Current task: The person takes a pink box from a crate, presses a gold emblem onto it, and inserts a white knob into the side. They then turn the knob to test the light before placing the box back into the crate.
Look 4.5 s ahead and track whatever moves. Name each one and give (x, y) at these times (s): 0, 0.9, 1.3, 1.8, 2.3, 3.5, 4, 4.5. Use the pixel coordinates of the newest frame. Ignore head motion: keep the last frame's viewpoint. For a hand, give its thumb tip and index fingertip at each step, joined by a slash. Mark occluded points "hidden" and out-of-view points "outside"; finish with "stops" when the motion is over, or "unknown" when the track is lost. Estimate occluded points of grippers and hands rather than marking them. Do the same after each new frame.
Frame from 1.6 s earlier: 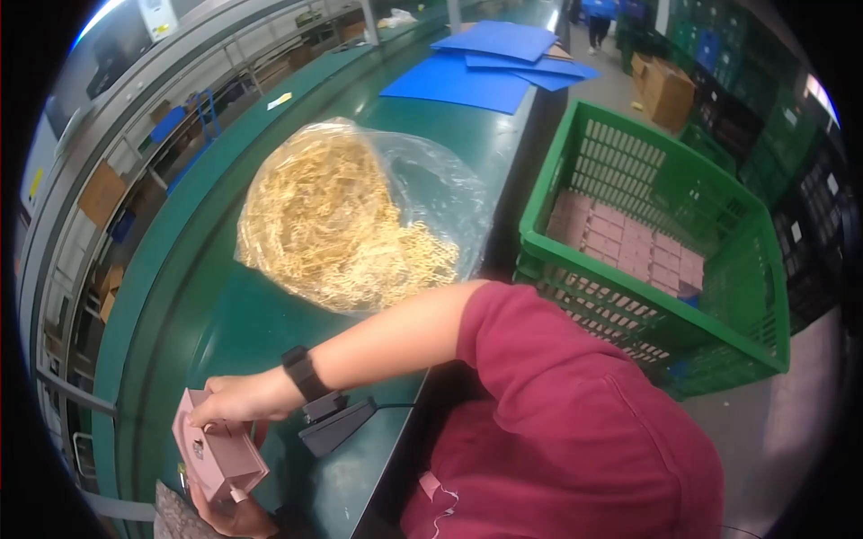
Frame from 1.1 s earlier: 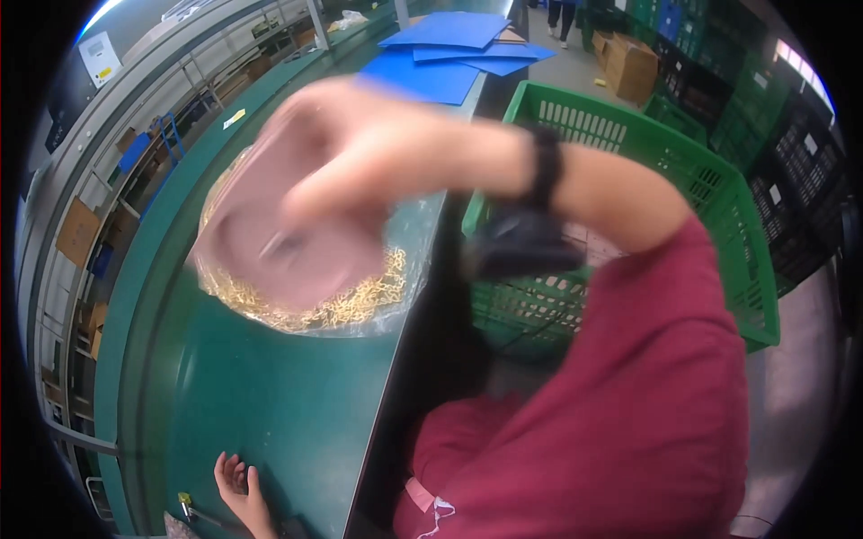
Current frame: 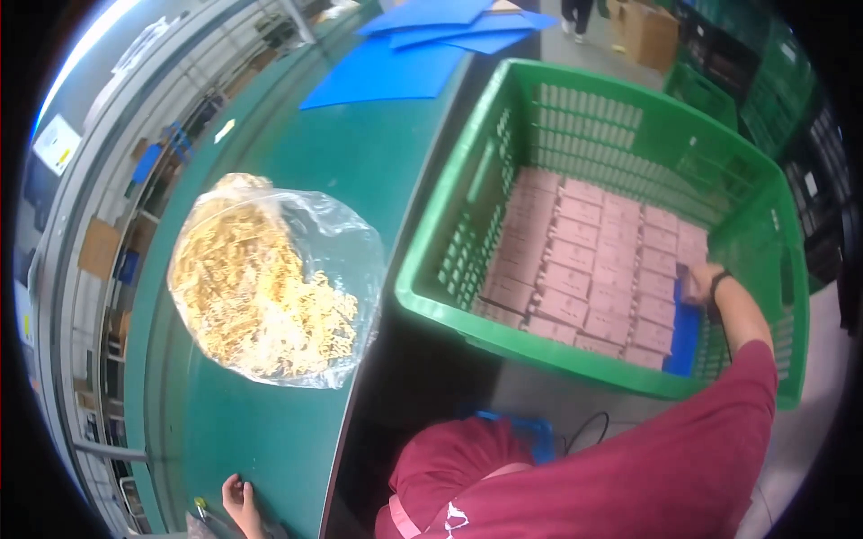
gold script emblem: hidden hidden hidden hidden hidden hidden (214, 355) (228, 417)
left hand: (243, 488)/(232, 477) (251, 487)/(241, 480) (257, 486)/(246, 478) (258, 491)/(245, 483) (255, 493)/(244, 484) (234, 486)/(218, 478) outside outside
right hand: (693, 302)/(694, 279) (618, 191)/(617, 183) (321, 237)/(316, 232) (320, 256)/(315, 242) (305, 245)/(306, 234) (321, 145)/(312, 137) (199, 346)/(196, 343) (220, 406)/(217, 403)

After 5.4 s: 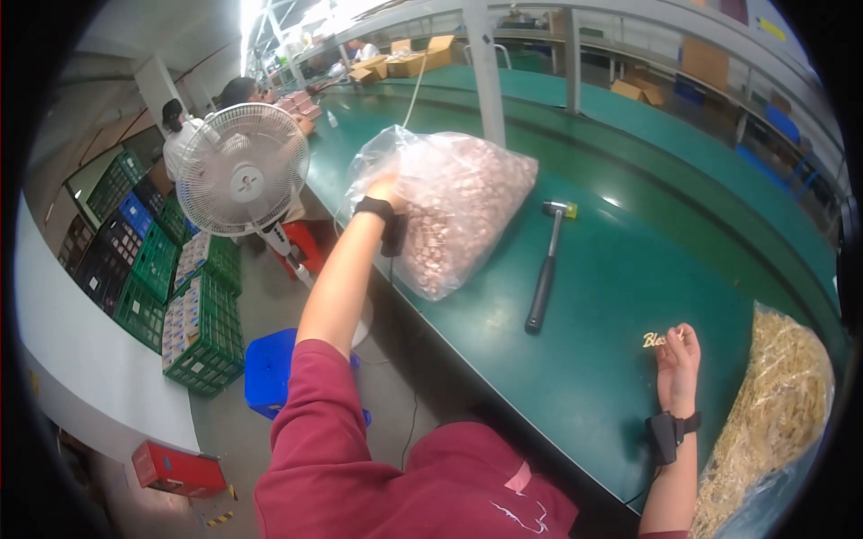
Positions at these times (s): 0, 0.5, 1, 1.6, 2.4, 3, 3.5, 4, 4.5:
small pale knob: hidden hidden (381, 161) (649, 284) (649, 317) (649, 321) (646, 317) (646, 320) (646, 332)
left hand: (415, 191)/(415, 187) (403, 192)/(403, 188) (388, 166)/(379, 160) (654, 280)/(653, 298) (655, 327)/(651, 316) (654, 334)/(651, 318) (653, 331)/(648, 316) (651, 335)/(645, 318) (651, 346)/(644, 334)

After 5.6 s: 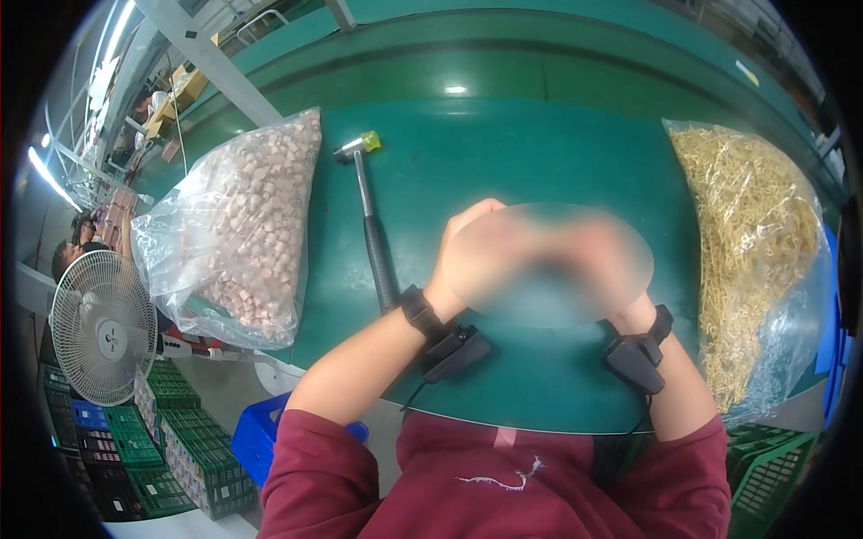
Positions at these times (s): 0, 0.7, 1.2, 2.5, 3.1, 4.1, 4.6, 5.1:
gold script emblem: hidden (537, 239) (547, 231) (550, 229) (545, 237) (538, 233) (547, 229) (559, 223)
small pale knob: hidden hidden hidden (521, 215) (514, 226) (495, 218) (502, 220) (515, 214)
left hand: (538, 243)/(525, 229) (514, 213)/(517, 255) (528, 219)/(521, 218) (536, 217)/(534, 223) (535, 227)/(529, 237) (519, 216)/(515, 235) (530, 212)/(517, 239) (540, 204)/(523, 243)
right hand: (567, 242)/(585, 238) (556, 254)/(575, 249) (558, 247)/(570, 244) (564, 237)/(572, 228) (559, 245)/(567, 233) (557, 248)/(560, 243) (566, 235)/(564, 233) (577, 224)/(578, 237)

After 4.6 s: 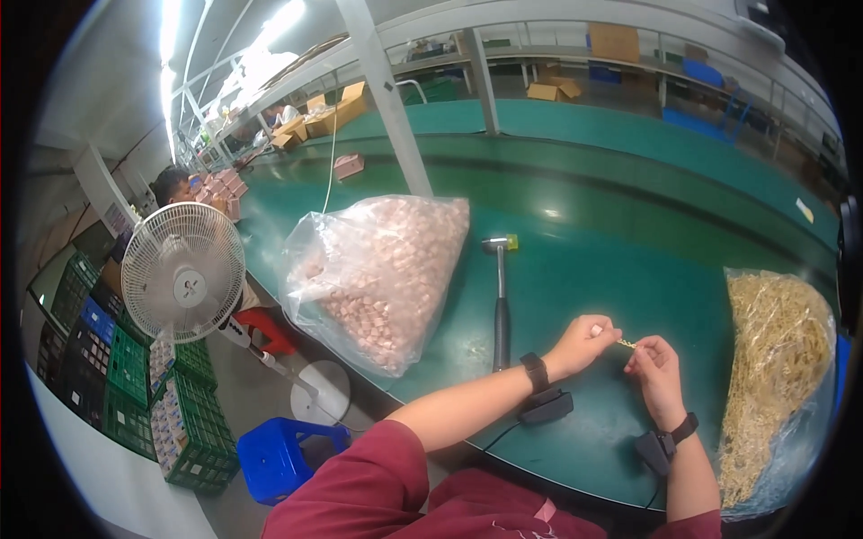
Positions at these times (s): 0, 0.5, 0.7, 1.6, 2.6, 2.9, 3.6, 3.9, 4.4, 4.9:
gold script emblem: (626, 342) (635, 339) (627, 342) (634, 350) (625, 356) (622, 361) (615, 357) (626, 350) (616, 350) (606, 354)
left hand: (617, 327)/(602, 347) (626, 323)/(606, 350) (624, 322)/(604, 351) (628, 336)/(605, 358) (622, 334)/(613, 347) (621, 337)/(607, 353) (620, 337)/(605, 351) (620, 342)/(608, 350) (609, 337)/(601, 345) (603, 340)/(594, 342)
right hand: (638, 348)/(637, 347) (648, 341)/(646, 351) (641, 341)/(640, 350) (641, 352)/(644, 357) (626, 368)/(637, 365) (622, 371)/(633, 367) (635, 355)/(637, 356) (642, 349)/(641, 350) (631, 354)/(631, 356) (618, 358)/(618, 360)

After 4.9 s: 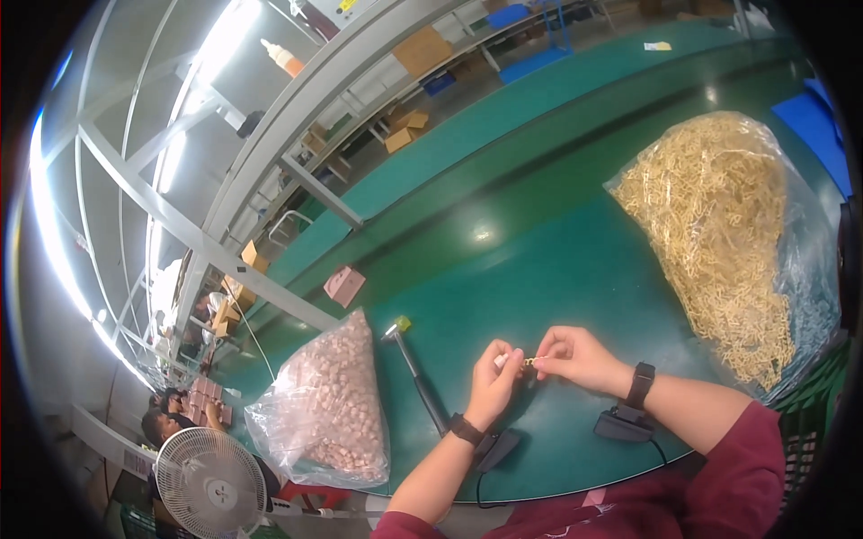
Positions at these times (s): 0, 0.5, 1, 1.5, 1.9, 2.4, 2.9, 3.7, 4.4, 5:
gold script emblem: (529, 362) (545, 343) (545, 342) (542, 345) (543, 336) (541, 334) (541, 335) stops
small pale knob: (500, 360) (518, 350) (517, 349) (517, 348) (515, 345) (516, 341) (515, 342) (505, 337) (517, 339) (515, 337)
left hand: (518, 352)/(514, 358) (525, 346)/(527, 350) (528, 341)/(530, 347) (525, 344)/(528, 351) (523, 339)/(528, 347) (522, 335)/(525, 339) (521, 335)/(525, 340) (526, 334)/(516, 334) stops
right hand: (538, 361)/(542, 360) (557, 336)/(554, 335) (559, 334)/(558, 330) (554, 338)/(554, 335) (558, 327)/(554, 334) (560, 324)/(558, 337) (558, 334)/(557, 339) (557, 352)/(557, 342) (558, 348)/(557, 342) (527, 219)/(528, 176)

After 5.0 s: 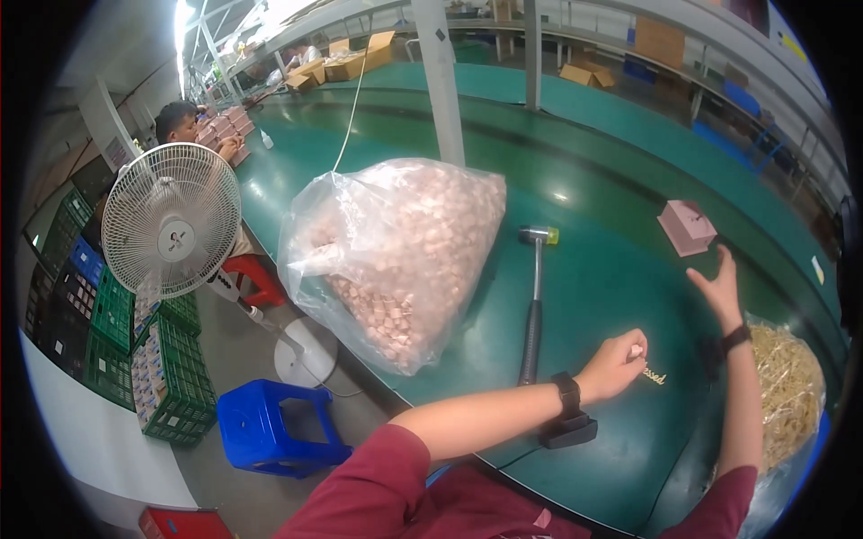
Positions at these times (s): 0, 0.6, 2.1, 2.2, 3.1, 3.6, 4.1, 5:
gold script emblem: (651, 375) (653, 367) (641, 315) (642, 314) (640, 313) (634, 312) stops
small pale knob: (635, 350) (634, 348) (612, 317) (612, 317) (615, 322) (611, 323) (606, 318) (607, 318)
pink box: (686, 228) (702, 226) (685, 409) (686, 407) (689, 408) (696, 392) (686, 396) (695, 385)
left hand: (642, 361)/(637, 356) (641, 358)/(635, 352) (627, 322)/(622, 320) (626, 322)/(621, 319) (629, 326)/(625, 324) (624, 322)/(621, 320) stops
right hand: (694, 271)/(718, 245) (704, 253)/(731, 228) (657, 402)/(689, 350) (657, 402)/(688, 350) (661, 401)/(689, 349) (697, 370)/(684, 344) (694, 386)/(680, 346) (693, 372)/(676, 361)

